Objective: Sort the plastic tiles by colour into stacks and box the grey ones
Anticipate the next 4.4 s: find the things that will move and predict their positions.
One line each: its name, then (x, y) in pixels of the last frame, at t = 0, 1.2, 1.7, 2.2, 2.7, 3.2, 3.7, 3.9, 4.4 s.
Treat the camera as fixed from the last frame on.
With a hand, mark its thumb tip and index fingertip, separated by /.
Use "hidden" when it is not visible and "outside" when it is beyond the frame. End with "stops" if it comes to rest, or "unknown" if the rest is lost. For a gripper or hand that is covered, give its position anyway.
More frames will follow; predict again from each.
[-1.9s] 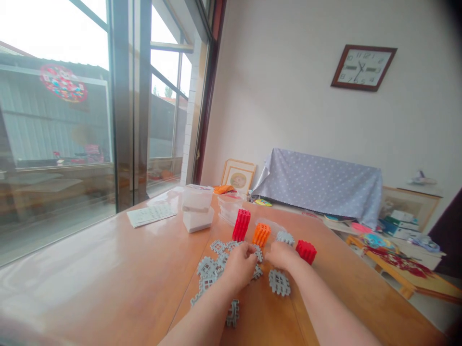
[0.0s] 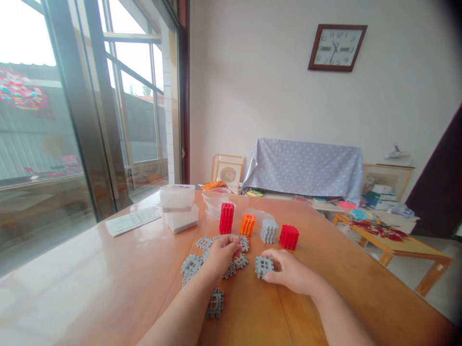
grey plastic lattice tile: (240, 261) (243, 260) (242, 258) (251, 244) (258, 247) (267, 258) stops
left hand: (243, 246)/(239, 245) (240, 267)/(240, 264) (239, 258)/(238, 263) (243, 239)/(241, 248) (249, 244)/(246, 249) (243, 241)/(240, 243) (240, 240)/(238, 245) (237, 241)/(235, 243) (225, 272)/(228, 258)
right hand: (268, 278)/(263, 260) (267, 279)/(262, 263) (266, 262)/(265, 245) (269, 254)/(266, 233) (258, 260)/(258, 236) (269, 265)/(264, 246) (267, 272)/(260, 255) (267, 272)/(261, 254) (267, 254)/(265, 245)

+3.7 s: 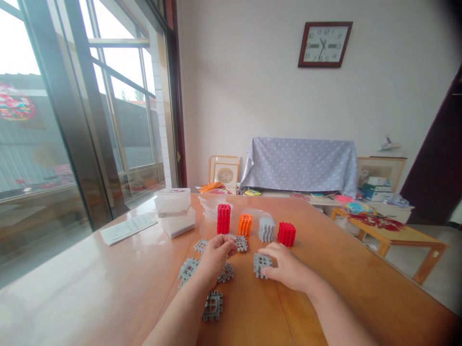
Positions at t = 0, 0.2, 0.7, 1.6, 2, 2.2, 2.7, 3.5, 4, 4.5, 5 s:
grey plastic lattice tile: (226, 273) (226, 273) (227, 271) (243, 249) (248, 247) (245, 251) (251, 255) (271, 249) (266, 257) (264, 257) (262, 259)
left hand: (236, 240)/(235, 246) (233, 242)/(231, 245) (223, 274)/(225, 260) (237, 242)/(242, 241) (246, 249)/(244, 248) (248, 253)/(246, 249) (248, 252)/(243, 248) (244, 245)/(240, 244) (238, 241)/(235, 241) (235, 242)/(232, 241) (233, 276)/(235, 259)
right hand: (265, 271)/(257, 255) (265, 271)/(258, 254) (263, 253)/(262, 244) (252, 262)/(250, 239) (253, 259)/(256, 246) (255, 254)/(256, 247) (261, 255)/(256, 240) (274, 259)/(266, 235) (271, 265)/(262, 240) (271, 265)/(263, 242) (271, 244)/(267, 234)

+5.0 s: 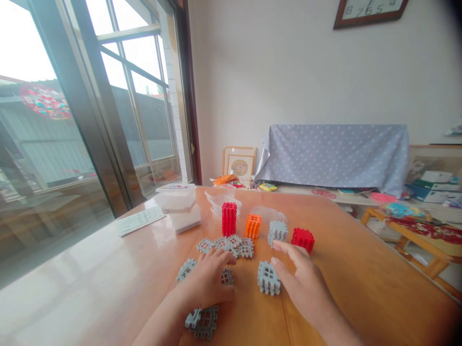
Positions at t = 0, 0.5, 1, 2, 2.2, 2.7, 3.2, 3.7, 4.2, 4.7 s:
grey plastic lattice tile: (227, 278) (229, 276) (241, 256) (270, 270) (269, 271) (268, 270) stops
left hand: (230, 290)/(235, 270) (226, 286)/(233, 273) (242, 270)/(238, 245) (245, 286)/(254, 279) (247, 288)/(255, 281) (248, 260)/(252, 256) (244, 253)/(260, 262) (246, 254)/(263, 263) (244, 254)/(259, 261) (243, 253)/(257, 260)
right hand: (278, 259)/(274, 245) (278, 258)/(276, 247) (265, 269)/(262, 252) (282, 284)/(269, 254) (280, 287)/(266, 255) (293, 287)/(295, 294) (283, 291)/(285, 296) (285, 278)/(285, 284) (281, 266)/(280, 268) (273, 285)/(267, 254)

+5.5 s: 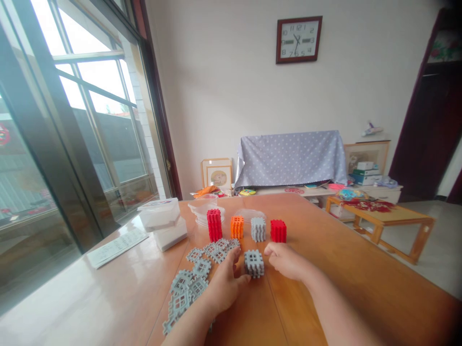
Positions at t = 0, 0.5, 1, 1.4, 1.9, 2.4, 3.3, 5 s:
left hand: (250, 280)/(242, 250) (249, 284)/(243, 239) (260, 287)/(263, 241) (257, 283)/(265, 248) (257, 284)/(263, 253) (258, 283)/(259, 262) (271, 269)/(258, 235) unknown
right hand: (272, 261)/(266, 258) (269, 260)/(262, 252) (269, 255)/(263, 248) (269, 254)/(264, 248) (268, 273)/(272, 278) (267, 260)/(270, 267) (268, 231)/(268, 242) (263, 235)/(254, 236)

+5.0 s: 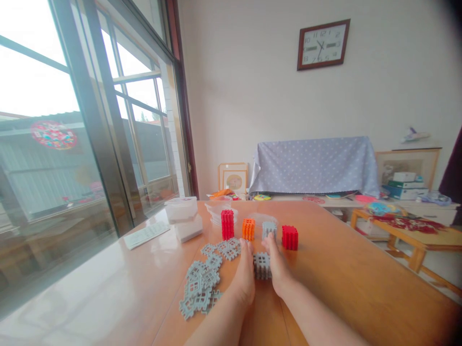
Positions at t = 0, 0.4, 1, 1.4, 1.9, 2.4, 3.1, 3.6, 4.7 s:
grey plastic lattice tile: hidden hidden hidden (238, 237) (256, 240) (262, 249) (261, 257) (261, 257) hidden
grey plastic lattice tile: hidden (244, 246) (244, 246) (244, 246) (244, 246) (244, 246) (244, 246) (243, 245) (255, 242)
right hand: (273, 237)/(264, 238) (276, 235)/(269, 234) (281, 232)/(275, 230) (280, 231)/(279, 228) (263, 251)/(261, 230) (267, 257)/(263, 241) (267, 261)/(264, 246) (270, 246)/(267, 239) (259, 255)/(257, 231)

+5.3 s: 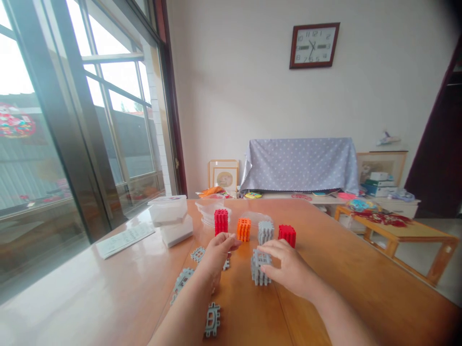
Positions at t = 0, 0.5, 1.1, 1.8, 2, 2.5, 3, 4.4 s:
grey plastic lattice tile: (226, 263) (226, 263) (224, 258) (247, 249) (252, 256) (254, 249) (254, 247) (257, 259)
left hand: (237, 235)/(236, 242) (226, 239)/(225, 242) (222, 259)/(224, 257) (246, 241)/(241, 245) (252, 247)/(247, 251) (250, 252)/(246, 243) (252, 255)/(248, 239) (250, 255)/(246, 244)
right hand: (266, 267)/(257, 250) (269, 262)/(259, 250) (267, 253)/(261, 246) (268, 257)/(261, 235) (265, 269)/(255, 239) (269, 261)/(257, 239) (268, 255)/(260, 236) (267, 270)/(257, 247)

